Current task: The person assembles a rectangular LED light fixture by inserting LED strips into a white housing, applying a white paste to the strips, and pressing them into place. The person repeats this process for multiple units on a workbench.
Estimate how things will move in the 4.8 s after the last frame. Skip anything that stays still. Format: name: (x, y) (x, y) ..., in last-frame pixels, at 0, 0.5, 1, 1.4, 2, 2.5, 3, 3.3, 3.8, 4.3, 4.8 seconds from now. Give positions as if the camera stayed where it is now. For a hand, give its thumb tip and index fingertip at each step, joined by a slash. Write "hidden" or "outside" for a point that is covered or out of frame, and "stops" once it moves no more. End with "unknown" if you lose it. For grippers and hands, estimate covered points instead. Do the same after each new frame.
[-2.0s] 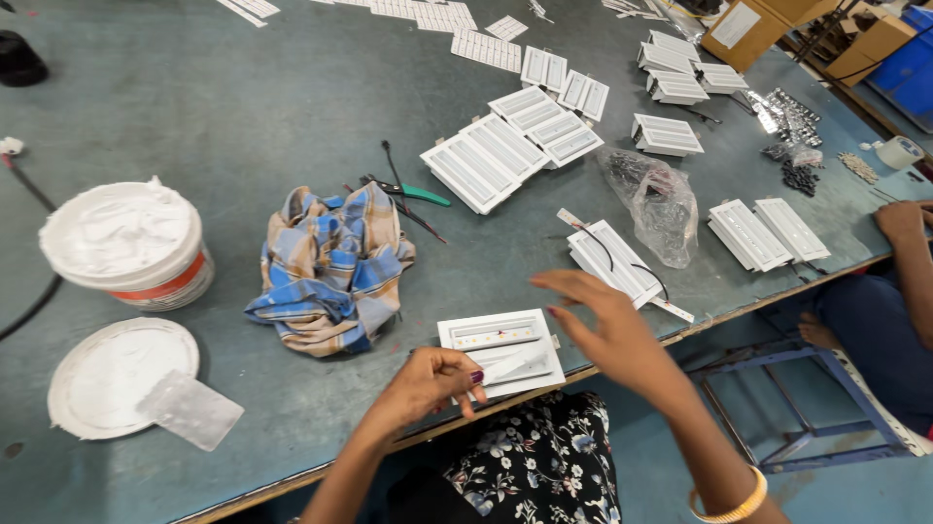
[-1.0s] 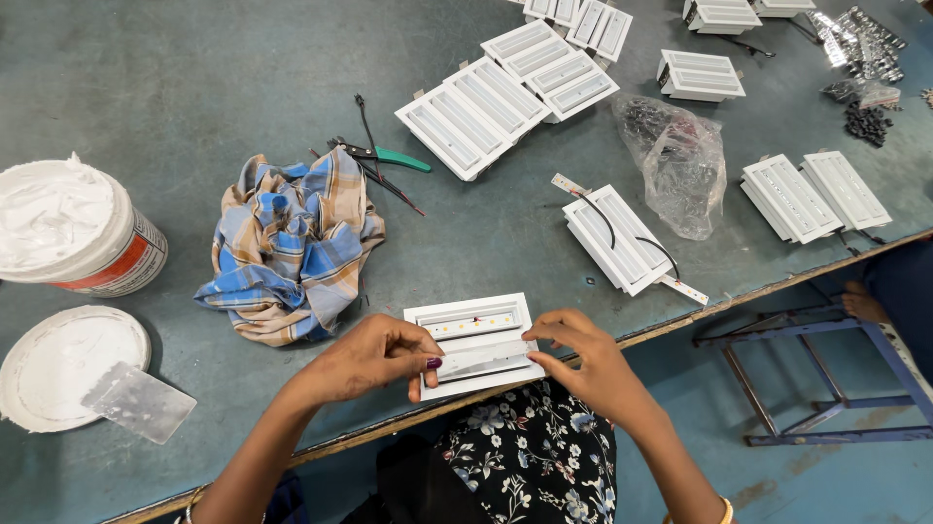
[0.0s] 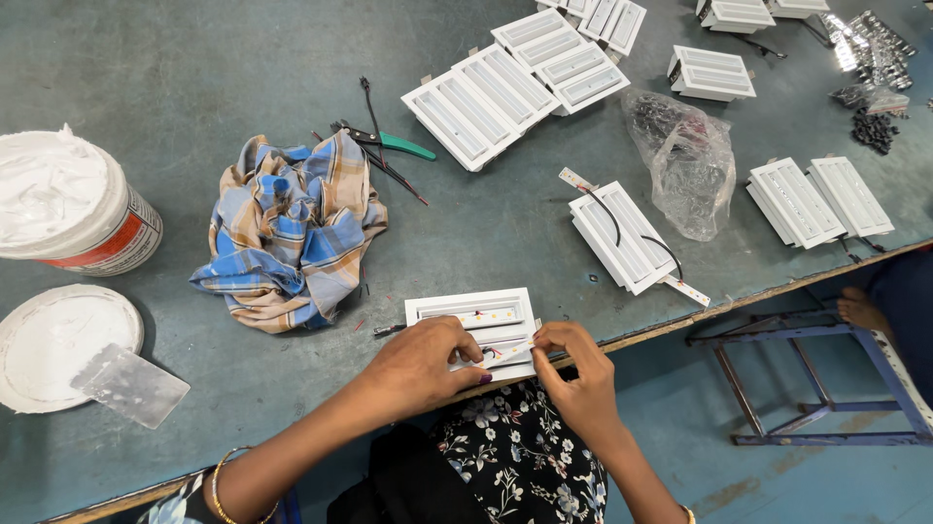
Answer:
white rectangular light housing: (471, 336) (471, 336) (471, 336) (471, 336) (471, 336) (471, 336) (471, 336) (471, 336) (471, 336) (473, 340) (464, 367)
white LED strip: (493, 357) (491, 354) (485, 357) (483, 358) (479, 355) (477, 358) (480, 360) (480, 359) (478, 357) (475, 353) (451, 363)
left hand: (484, 376)/(472, 361) (477, 369)/(467, 358) (475, 376)/(469, 351) (470, 373)/(465, 356) (465, 364)/(464, 355) (452, 364)/(464, 361) (475, 397)/(481, 363) (474, 396)/(477, 362) (473, 394)/(474, 354) (466, 389)/(469, 359) (441, 388)/(436, 366)
right hand: (536, 350)/(541, 341) (536, 374)/(530, 342) (520, 365)/(512, 346) (520, 367)/(512, 350) (513, 363)/(512, 344) (511, 359)/(511, 350) (515, 381)/(509, 361) (506, 341)/(503, 325) (332, 250)/(315, 237) (444, 306)/(447, 230) (481, 406)/(475, 385)

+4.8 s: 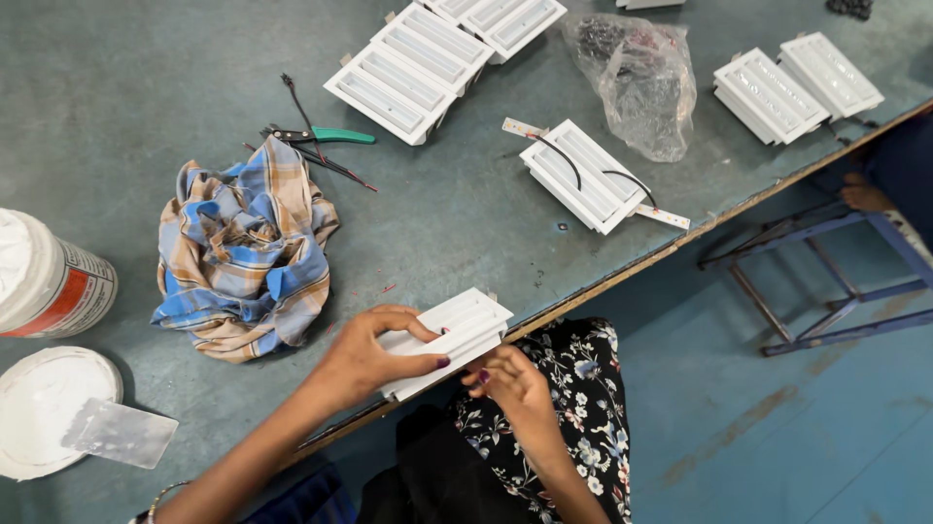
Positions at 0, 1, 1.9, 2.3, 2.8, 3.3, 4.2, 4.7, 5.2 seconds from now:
white rectangular light housing: (442, 344) (453, 354) (455, 364) (456, 364) (455, 364) (455, 363) (448, 357) stops
white LED strip: (445, 341) (461, 371) stops
left hand: (439, 367)/(431, 347) (439, 421)/(443, 378) (460, 429)/(463, 390) (457, 427)/(459, 392) (456, 426)/(459, 388) (455, 425)/(452, 395) (460, 425)/(454, 393) (461, 427)/(461, 392) (452, 424)/(448, 383)
right hand: (486, 375)/(477, 357) (480, 399)/(466, 385) (485, 399)/(474, 406) (487, 405)/(475, 405) (486, 403)/(475, 406) (485, 400)/(474, 409) (496, 385)/(481, 345) stops

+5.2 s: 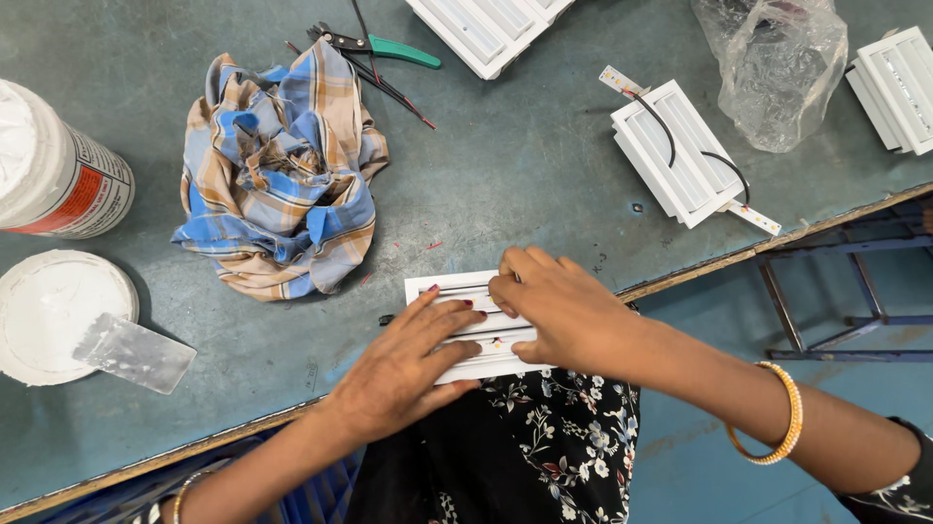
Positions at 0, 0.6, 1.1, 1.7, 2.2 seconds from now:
white rectangular light housing: (484, 325) (480, 304) stops
white LED strip: (491, 345) (485, 325) stops
left hand: (471, 391)/(475, 350) (441, 335)/(437, 328) (453, 335)/(453, 305) (444, 332)/(452, 302) (432, 372)/(440, 331)
right hand: (522, 355)/(509, 311) (513, 336)/(497, 283) (516, 333)/(490, 285) (526, 330)/(503, 291) (528, 334)/(509, 299)

